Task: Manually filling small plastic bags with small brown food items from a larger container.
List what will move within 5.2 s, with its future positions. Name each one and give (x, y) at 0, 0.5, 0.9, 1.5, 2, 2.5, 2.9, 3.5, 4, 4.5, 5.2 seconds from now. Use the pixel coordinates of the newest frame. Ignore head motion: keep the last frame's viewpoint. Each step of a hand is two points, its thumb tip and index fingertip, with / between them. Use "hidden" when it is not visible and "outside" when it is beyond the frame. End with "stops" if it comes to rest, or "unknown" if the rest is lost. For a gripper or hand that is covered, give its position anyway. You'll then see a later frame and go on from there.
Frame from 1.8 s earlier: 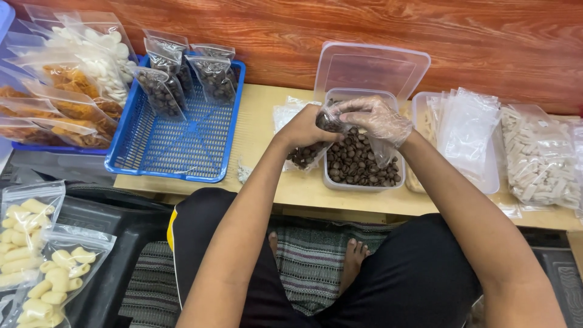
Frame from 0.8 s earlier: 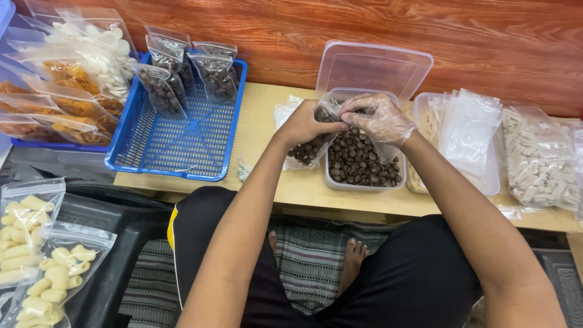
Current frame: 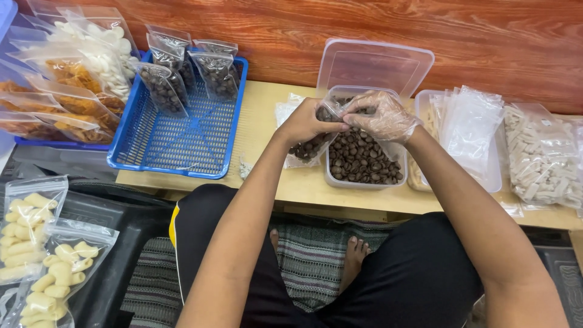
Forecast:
left hand: (345, 133)/(341, 122) (348, 138)/(341, 129) (346, 131)/(336, 127) (346, 130)/(338, 126) (345, 119)/(338, 119) (345, 122)/(339, 123) (343, 122)/(337, 118) (344, 132)/(336, 124) (344, 113)/(331, 123) (344, 105)/(334, 121) (343, 104)/(335, 123)
right hand: (350, 119)/(345, 120) (341, 118)/(337, 110) (330, 124)/(328, 111) (343, 119)/(337, 111) (342, 116)/(337, 103) (344, 118)/(339, 109) (342, 120)/(338, 111) (339, 124)/(333, 108) (339, 119)/(335, 103) (345, 120)/(341, 96) (342, 122)/(340, 101)

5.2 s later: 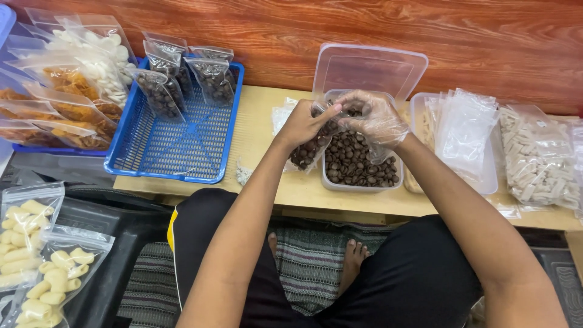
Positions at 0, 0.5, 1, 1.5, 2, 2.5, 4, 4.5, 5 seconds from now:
left hand: (340, 107)/(332, 126) (345, 129)/(334, 125) (347, 130)/(335, 121) (349, 124)/(335, 125) (344, 120)/(331, 126) (342, 118)/(332, 123) (337, 114)/(334, 112) (333, 117)/(331, 113) (330, 107)/(325, 106)
right hand: (340, 125)/(337, 104) (339, 121)/(333, 104) (336, 119)/(332, 103) (337, 126)/(331, 104) (336, 129)/(329, 108) (340, 127)/(335, 107) (335, 116)/(338, 102) (334, 118)/(337, 103) (333, 112)/(338, 97)

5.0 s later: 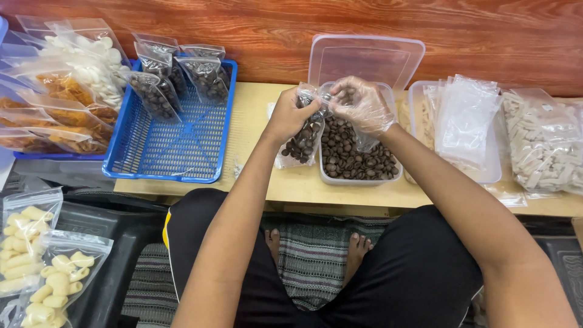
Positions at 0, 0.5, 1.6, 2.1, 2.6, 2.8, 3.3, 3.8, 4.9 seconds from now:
small clear zip bag of brown snacks: (306, 132) (306, 132) (303, 125) (301, 130) (299, 128) (300, 130) (302, 122) stops
left hand: (324, 102)/(319, 101) (322, 105)/(320, 102) (309, 93)/(310, 88) (311, 98)/(313, 96) (306, 95)/(307, 92) (306, 96)/(307, 94) (304, 92)/(304, 91) (296, 95)/(293, 98) (296, 91)/(293, 94)
right hand: (328, 106)/(332, 91) (320, 102)/(325, 88) (317, 90)/(325, 79) (312, 100)/(317, 88) (309, 98)/(316, 86) (309, 99)/(316, 86) (309, 96)/(314, 84) (303, 102)/(302, 89) (304, 99)/(299, 88)

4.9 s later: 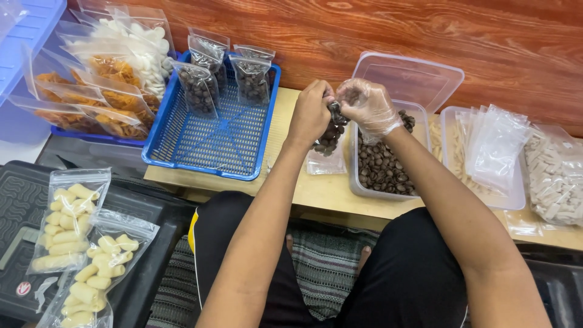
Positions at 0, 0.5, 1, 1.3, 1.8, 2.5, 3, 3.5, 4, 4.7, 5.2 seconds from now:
small clear zip bag of brown snacks: (332, 127) (329, 122) (330, 119) (321, 115) (282, 80) (246, 87) stops
small clear zip bag: hidden hidden hidden hidden hidden hidden hidden hidden (331, 137) (319, 136) (315, 118)
left hand: (333, 98)/(330, 100) (328, 97)/(326, 101) (329, 88)/(326, 91) (320, 82)/(318, 89) (285, 51)/(270, 39) (261, 121)/(258, 120) (271, 122)/(266, 120) (271, 110)/(269, 110) (321, 125)/(313, 114) (339, 131)/(310, 106) (329, 117)/(298, 93)
right hand: (338, 106)/(336, 95) (337, 105)/(335, 92) (343, 94)/(344, 83) (340, 96)/(342, 86) (322, 64)/(324, 57) (275, 76)/(269, 70) (273, 78)/(273, 72) (269, 83)/(278, 78) (341, 102)/(345, 100) (366, 125)/(369, 122) (378, 123)/(380, 117)

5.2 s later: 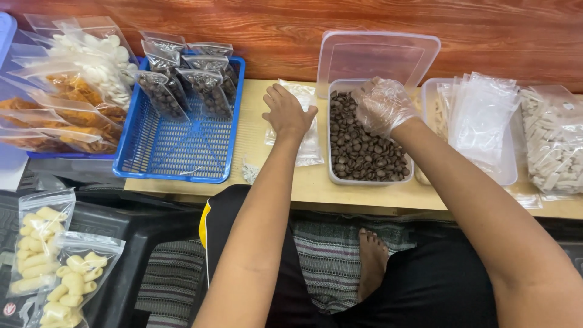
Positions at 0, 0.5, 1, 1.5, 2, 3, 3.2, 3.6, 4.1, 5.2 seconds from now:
small clear zip bag: (297, 109) (326, 91) (339, 96) (329, 106) (327, 112) (327, 117) (326, 116) stops
left hand: (312, 107)/(276, 87) (337, 118)/(316, 74) (342, 122)/(332, 75) (325, 127)/(321, 92) (320, 130)/(322, 101) (321, 135)/(320, 100) (321, 134)/(322, 100) stops
right hand: (362, 107)/(364, 99) (346, 88)/(349, 82) (344, 98)/(346, 92) (361, 185)/(354, 120) (350, 180)/(342, 124) (356, 167)/(333, 131) (357, 156)/(337, 128) (334, 173)/(332, 131) (340, 164)/(334, 139) (338, 165)/(332, 133)

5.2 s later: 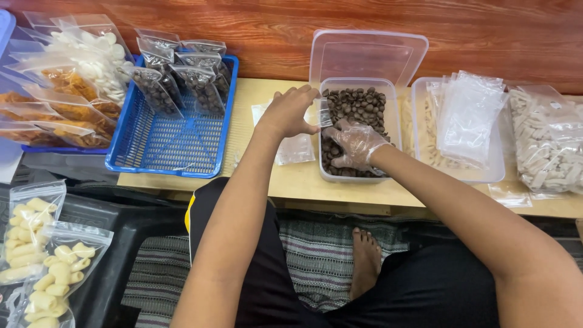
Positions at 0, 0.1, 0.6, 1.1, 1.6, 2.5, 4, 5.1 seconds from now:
small clear zip bag: (322, 113) (321, 114) (320, 113) (320, 112) (326, 109) (338, 111) (328, 126) (329, 104)
left hand: (315, 132)/(317, 99) (314, 131)/(317, 101) (314, 129)/(318, 102) (314, 128)/(318, 103) (321, 129)/(322, 97) (332, 130)/(333, 95) (329, 146)/(322, 115) (327, 122)/(331, 83)
right hand: (334, 166)/(329, 134) (332, 177)/(324, 140) (339, 149)/(337, 140) (340, 169)/(333, 147) (350, 135)/(346, 124) (350, 105)/(350, 103) (360, 153)/(344, 130) (356, 155)/(346, 132)

